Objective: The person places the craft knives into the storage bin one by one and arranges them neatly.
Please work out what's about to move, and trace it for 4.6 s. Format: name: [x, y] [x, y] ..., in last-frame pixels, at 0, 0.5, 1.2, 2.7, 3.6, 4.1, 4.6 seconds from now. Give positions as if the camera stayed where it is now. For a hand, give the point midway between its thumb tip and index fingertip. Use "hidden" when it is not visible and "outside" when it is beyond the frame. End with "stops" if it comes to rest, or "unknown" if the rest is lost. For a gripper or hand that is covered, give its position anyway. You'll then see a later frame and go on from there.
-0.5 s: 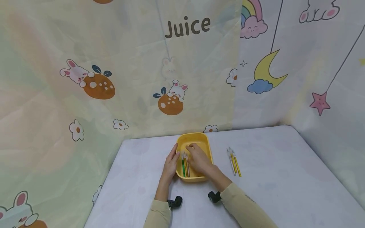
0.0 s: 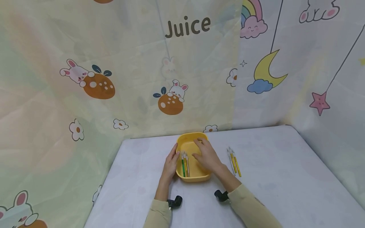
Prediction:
right hand: [194, 148] [209, 144] [216, 144] [224, 146] [224, 149] [226, 150] [224, 153]

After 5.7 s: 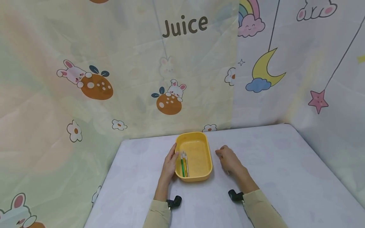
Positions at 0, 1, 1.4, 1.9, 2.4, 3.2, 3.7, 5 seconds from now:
silver craft knife: [225, 164] [222, 163] [220, 162] [218, 156] [215, 151] [204, 150] [200, 151] [193, 154]
right hand: [219, 155] [219, 155] [218, 152] [218, 144] [216, 140] [204, 140] [200, 142] [192, 144]

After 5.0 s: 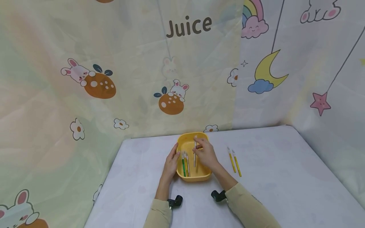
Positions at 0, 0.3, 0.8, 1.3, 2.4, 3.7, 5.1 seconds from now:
silver craft knife: [195, 154] [193, 155] [192, 159] [192, 161] [191, 165] stops
right hand: [194, 144] [192, 146] [190, 149] [190, 151] [189, 158] [189, 160] [194, 146]

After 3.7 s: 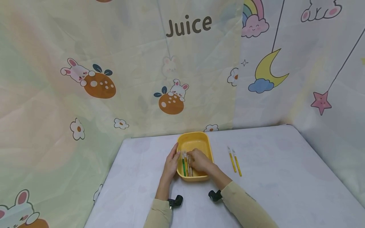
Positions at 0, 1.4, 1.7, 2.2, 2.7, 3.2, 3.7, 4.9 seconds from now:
right hand: [189, 159] [195, 145] [199, 143] [208, 142] [212, 142] [218, 141] [221, 142] [224, 145]

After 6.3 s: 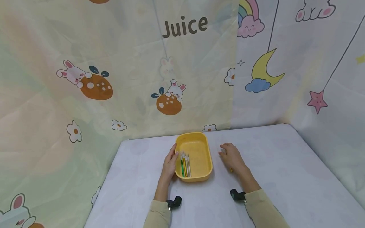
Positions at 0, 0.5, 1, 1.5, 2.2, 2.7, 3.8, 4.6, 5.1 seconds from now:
gold craft knife: hidden [227, 161] [225, 161] [224, 162] [223, 160] [221, 158] [216, 152] [213, 150] [210, 151]
right hand: [221, 150] [222, 152] [220, 154] [219, 154] [219, 151] [220, 148] [215, 143] [213, 140] [210, 141]

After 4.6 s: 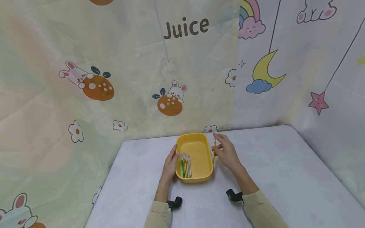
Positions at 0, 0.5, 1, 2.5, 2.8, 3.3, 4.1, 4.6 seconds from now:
gold craft knife: [214, 151] [211, 152] [206, 152] [193, 157] [192, 158] [190, 161] stops
right hand: [214, 141] [211, 142] [206, 144] [191, 150] [190, 150] [188, 152] [189, 153] [189, 155]

